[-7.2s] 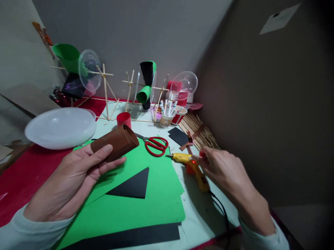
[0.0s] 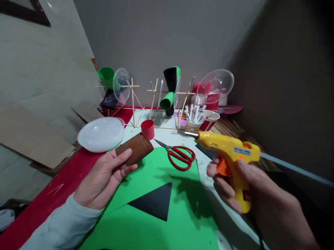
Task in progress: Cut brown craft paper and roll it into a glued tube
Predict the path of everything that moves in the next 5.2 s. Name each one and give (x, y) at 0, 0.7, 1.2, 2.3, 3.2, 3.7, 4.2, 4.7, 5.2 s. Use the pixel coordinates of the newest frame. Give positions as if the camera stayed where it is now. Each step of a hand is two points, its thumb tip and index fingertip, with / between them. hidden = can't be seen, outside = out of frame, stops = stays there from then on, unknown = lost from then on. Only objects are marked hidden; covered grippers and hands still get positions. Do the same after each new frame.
brown paper tube: (135, 149) (142, 154) (148, 159) (156, 164) (162, 164) (166, 163) stops
yellow hot glue gun: (231, 156) (241, 188) (233, 184) (238, 191) stops
left hand: (135, 151)/(135, 145) (137, 159)/(142, 150) (142, 163)/(146, 155) (149, 162)/(151, 152) (151, 164)/(143, 178) (152, 170)/(139, 174) unknown
right hand: (233, 160)/(209, 173) (238, 177)/(229, 208) (233, 184)/(257, 214) (168, 174)/(173, 177) (172, 178)/(177, 185) (176, 174)/(180, 182) stops

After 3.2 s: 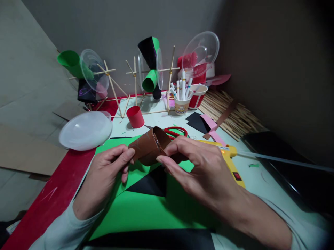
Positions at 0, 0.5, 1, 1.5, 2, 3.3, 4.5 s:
left hand: (139, 149)/(134, 164) (137, 154)/(126, 161) unknown
right hand: (160, 157)/(166, 163) (164, 153)/(169, 159) (164, 151)/(168, 157) (162, 153)/(166, 160) (163, 151)/(167, 159) (163, 151)/(171, 160) (165, 145)/(168, 162)

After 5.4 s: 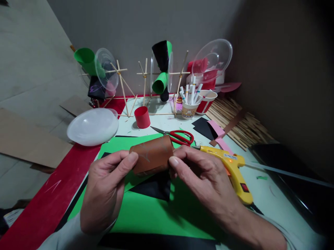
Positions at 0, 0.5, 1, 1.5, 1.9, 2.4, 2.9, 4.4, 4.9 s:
brown paper tube: (152, 156) (151, 154) (146, 150) (151, 156) (153, 156) (156, 154) (151, 152) (158, 168) (164, 180)
left hand: (145, 152)/(140, 158) (153, 155)/(148, 147) (145, 149)/(138, 140) (147, 152)/(144, 144) (151, 157)/(151, 151) (149, 154)/(142, 147) (141, 155)/(139, 153) (154, 159)/(150, 156) (160, 168)/(151, 162)
right hand: (172, 156)/(176, 175) (168, 158)/(174, 174) (183, 157)/(174, 152) (187, 146)/(188, 168) (168, 162)/(179, 141) (168, 158)/(183, 148) (165, 158)/(173, 139) (175, 157)/(166, 157) (177, 170)/(175, 181)

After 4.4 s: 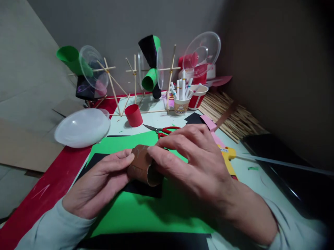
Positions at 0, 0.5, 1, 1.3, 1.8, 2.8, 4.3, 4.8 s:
brown paper tube: (144, 165) (150, 177) (143, 173) (142, 168) (130, 145) (144, 157) (133, 144) (124, 149)
left hand: (141, 157)/(137, 153) (146, 165)/(138, 160) unknown
right hand: (158, 152)/(151, 153) (162, 165)/(162, 177) (164, 162)/(155, 171) (165, 163)/(147, 157) (165, 142)/(164, 165) (159, 160)/(185, 180) (146, 213)/(157, 224) (201, 178)/(193, 190)

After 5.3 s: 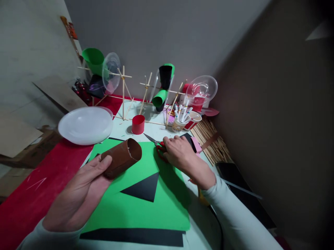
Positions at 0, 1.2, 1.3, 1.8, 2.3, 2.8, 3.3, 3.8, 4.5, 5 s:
brown paper tube: (122, 158) (122, 152) (123, 153) (126, 155) (128, 156) (129, 157) (128, 156) (130, 158) (126, 157) (106, 159)
red-handled scissors: (160, 145) (157, 173) (157, 173) (159, 178) (160, 177) (160, 178) (164, 179) (164, 178) (163, 172) (159, 173)
left hand: (116, 153)/(119, 142) (115, 154)/(115, 138) (118, 155)/(115, 140) (118, 156)/(120, 142) (121, 156)/(123, 142) (121, 157)/(125, 142) (119, 157)/(123, 141) (122, 157)/(127, 143) (120, 155)/(125, 146) (99, 154)/(106, 145)
right hand: (167, 150)/(167, 145) (144, 192)/(151, 171) (147, 191)/(152, 172) (156, 186)/(154, 177) (156, 185)/(155, 177) (156, 184)/(155, 182) (164, 186)/(155, 172) (160, 183)/(156, 183) (164, 174)/(158, 162) (165, 177)/(162, 166)

